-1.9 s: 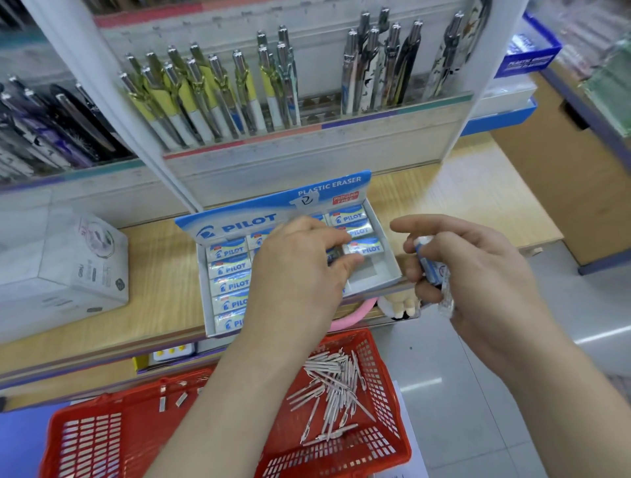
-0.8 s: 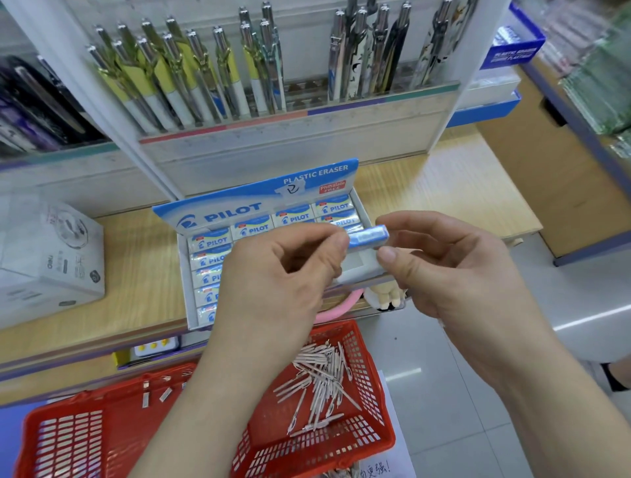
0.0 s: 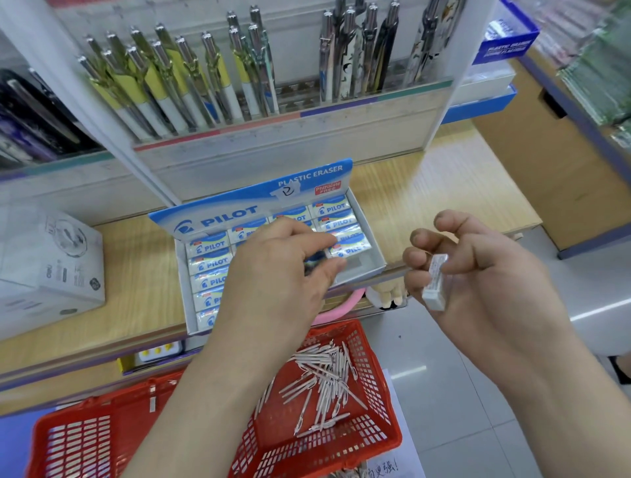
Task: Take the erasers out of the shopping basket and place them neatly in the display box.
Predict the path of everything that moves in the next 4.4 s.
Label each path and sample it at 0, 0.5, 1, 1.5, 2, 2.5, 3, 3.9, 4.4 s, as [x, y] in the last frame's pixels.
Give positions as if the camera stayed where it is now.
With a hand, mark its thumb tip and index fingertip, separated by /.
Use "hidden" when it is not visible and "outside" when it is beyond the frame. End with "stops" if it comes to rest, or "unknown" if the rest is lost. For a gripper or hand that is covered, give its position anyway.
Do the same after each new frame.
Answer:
blue and white Pilot eraser: [436, 282] [417, 251] [401, 255] [387, 233] [367, 259] [346, 267] [359, 267] [334, 273] hidden
left hand: [345, 252]/[341, 234] [346, 262]/[335, 254] [354, 250]/[347, 250] [374, 245]/[377, 236] [367, 270]/[359, 241] [349, 269]/[345, 257] [350, 255]/[347, 265] [215, 316]/[209, 299] outside
right hand: [444, 279]/[436, 227] [424, 256]/[415, 202] [409, 248]/[407, 227] [396, 252]/[383, 226] [393, 249]/[371, 246] [378, 248]/[372, 243] [360, 249]/[375, 251] [346, 243]/[345, 209] [84, 467]/[68, 470]

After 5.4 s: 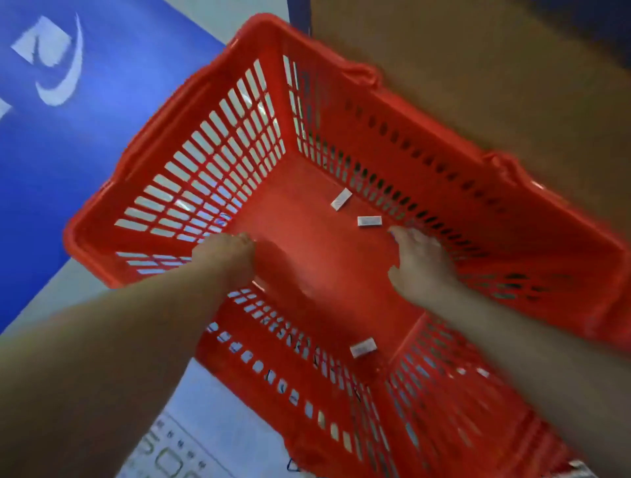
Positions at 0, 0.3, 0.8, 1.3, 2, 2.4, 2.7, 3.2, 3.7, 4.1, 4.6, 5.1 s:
blue and white Pilot eraser: [364, 348] [364, 348] [364, 348] [364, 348] [435, 381] outside hidden hidden hidden hidden hidden hidden
blue and white Pilot eraser: [341, 199] [341, 199] [352, 200] [377, 250] [465, 286] hidden hidden hidden hidden hidden hidden hidden
blue and white Pilot eraser: hidden hidden hidden [392, 246] [524, 326] hidden hidden hidden hidden hidden hidden hidden
blue and white Pilot eraser: [370, 221] [370, 221] [381, 235] [396, 255] [546, 327] hidden hidden hidden hidden hidden hidden hidden
blue and white Pilot eraser: hidden [388, 257] [370, 242] [403, 249] [495, 267] hidden hidden hidden hidden hidden hidden hidden
left hand: [247, 264]/[243, 245] [262, 253]/[261, 238] [355, 197]/[348, 189] [396, 266]/[374, 250] [385, 330]/[380, 318] outside unknown
right hand: [391, 267]/[391, 231] [397, 257]/[385, 241] [377, 249]/[366, 231] [377, 219]/[368, 240] [454, 253]/[460, 262] unknown

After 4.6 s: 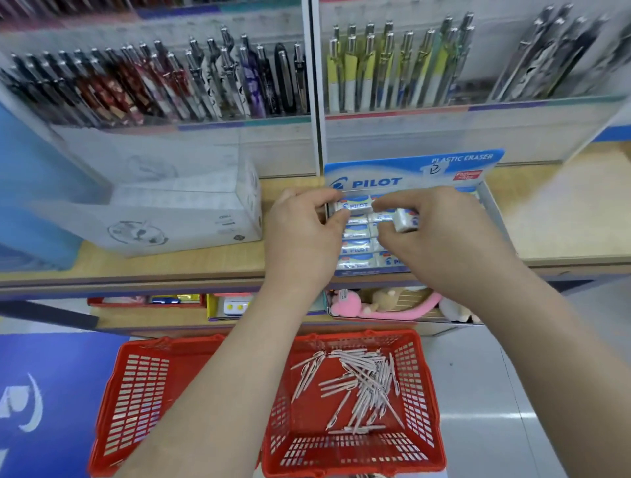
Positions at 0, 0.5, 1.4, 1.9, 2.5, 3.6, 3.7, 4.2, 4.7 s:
blue and white Pilot eraser: hidden hidden [363, 211] [381, 226] [349, 215] hidden hidden hidden hidden
blue and white Pilot eraser: hidden hidden hidden [421, 256] hidden [403, 209] [386, 203] [380, 219] [373, 210]
blue and white Pilot eraser: hidden hidden hidden hidden hidden hidden hidden [411, 246] [409, 223]
blue and white Pilot eraser: [405, 221] [397, 220] hidden hidden hidden [412, 183] [407, 188] [426, 203] [426, 213]
left hand: [346, 205]/[345, 185] [340, 200]/[343, 186] [356, 222]/[357, 194] [381, 230]/[371, 182] [347, 223]/[356, 196] [393, 214]/[399, 185] [408, 221]/[410, 172] [412, 238]/[384, 183] [364, 191]/[381, 203]
right hand: [383, 220]/[369, 198] [375, 223]/[361, 195] [382, 224]/[384, 223] [379, 213]/[366, 244] [376, 212]/[376, 208] [416, 171]/[385, 161] [391, 193]/[373, 168] [389, 201]/[391, 197] [381, 228]/[375, 218]

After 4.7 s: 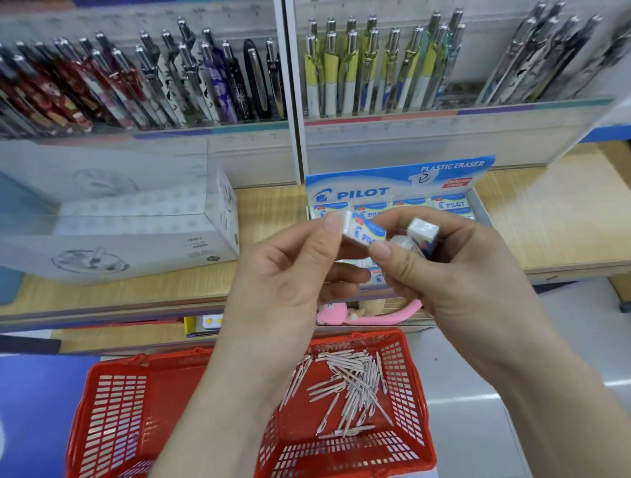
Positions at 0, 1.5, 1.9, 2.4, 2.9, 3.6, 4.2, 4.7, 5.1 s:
blue and white Pilot eraser: [364, 231] [335, 240] stops
blue and white Pilot eraser: [404, 246] [390, 241] [368, 250] [355, 286] [345, 268] [343, 259] stops
blue and white Pilot eraser: [423, 235] [428, 219] [427, 244] [406, 271] [400, 261] [398, 261] [358, 276] [356, 272] [346, 278]
left hand: [354, 214]/[372, 224] [362, 249]/[358, 208] [374, 268]/[381, 221] [371, 325]/[381, 241] [343, 281]/[343, 263] [347, 260]/[346, 240] [341, 287]/[342, 263] [327, 273]/[326, 256] [331, 274]/[326, 251]
right hand: [374, 253]/[366, 239] [396, 229]/[370, 206] [393, 244]/[362, 232] [346, 313]/[343, 252] [363, 271]/[360, 263] [390, 255]/[386, 244] [379, 279]/[372, 270] [368, 271]/[365, 264] [367, 269]/[360, 266]

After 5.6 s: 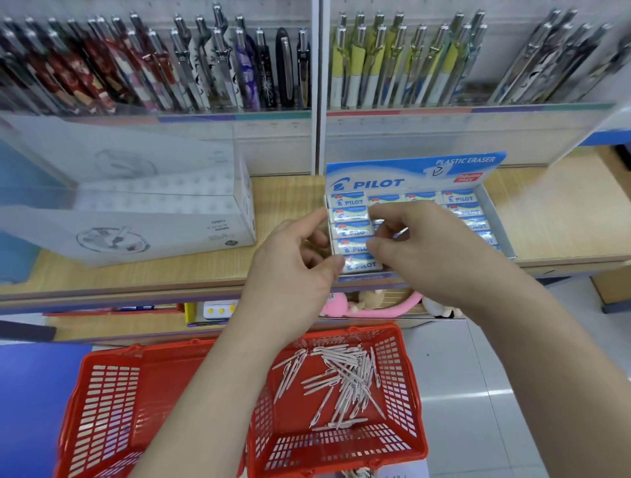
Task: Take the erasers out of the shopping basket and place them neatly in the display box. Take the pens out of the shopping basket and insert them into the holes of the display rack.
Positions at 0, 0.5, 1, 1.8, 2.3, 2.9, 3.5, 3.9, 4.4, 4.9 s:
white retractable pen: hidden hidden hidden [324, 384] [321, 390] [383, 425] outside hidden hidden outside
white retractable pen: hidden hidden hidden hidden [337, 403] [400, 408] [512, 373] hidden [237, 185] [287, 186]
bunch of white pens: hidden hidden hidden [358, 399] [346, 423] [420, 441] outside hidden [277, 242] [297, 179]
left hand: [342, 255]/[345, 203] [304, 335]/[314, 325] [292, 434]/[302, 432] [310, 392]/[310, 388] [325, 394]/[325, 412] [405, 444]/outside outside unknown
right hand: [368, 237]/[369, 236] [411, 334]/[398, 336] [376, 409]/[369, 399] [355, 393]/[363, 396] [347, 382]/[347, 390] [371, 376]/[361, 396] [446, 323]/[421, 376] unknown

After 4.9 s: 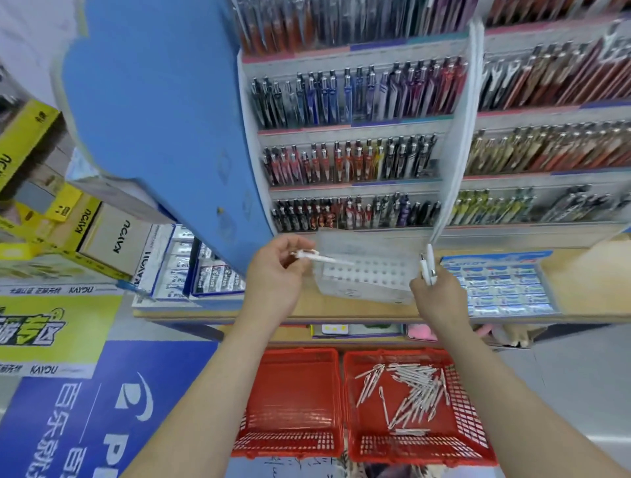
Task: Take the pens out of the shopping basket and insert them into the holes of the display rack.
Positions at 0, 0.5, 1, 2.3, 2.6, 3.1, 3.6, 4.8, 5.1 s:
white retractable pen: [323, 258] [356, 265] [352, 263] [338, 248] [338, 248] hidden hidden hidden hidden
white retractable pen: [426, 271] [449, 284] [444, 281] [461, 287] [431, 265] [399, 247] [337, 255] [333, 260] [333, 254]
bunch of white pens: [432, 268] [456, 281] [451, 277] [467, 304] [457, 313] [463, 289] [453, 292] [431, 307] [432, 301]
left hand: [305, 259]/[314, 249] [337, 257]/[331, 257] [346, 244]/[338, 249] [357, 236]/[346, 237] [445, 250]/[424, 272] [384, 227]/[386, 226] [330, 235]/[330, 237] [335, 252]/[331, 253] [341, 248]/[334, 248]
right hand: [417, 280]/[422, 284] [436, 287]/[444, 297] [432, 284]/[441, 290] [443, 269]/[439, 265] [403, 281]/[419, 297] [425, 259]/[429, 266] [445, 250]/[428, 247] [418, 276]/[405, 278] [424, 265]/[413, 269]

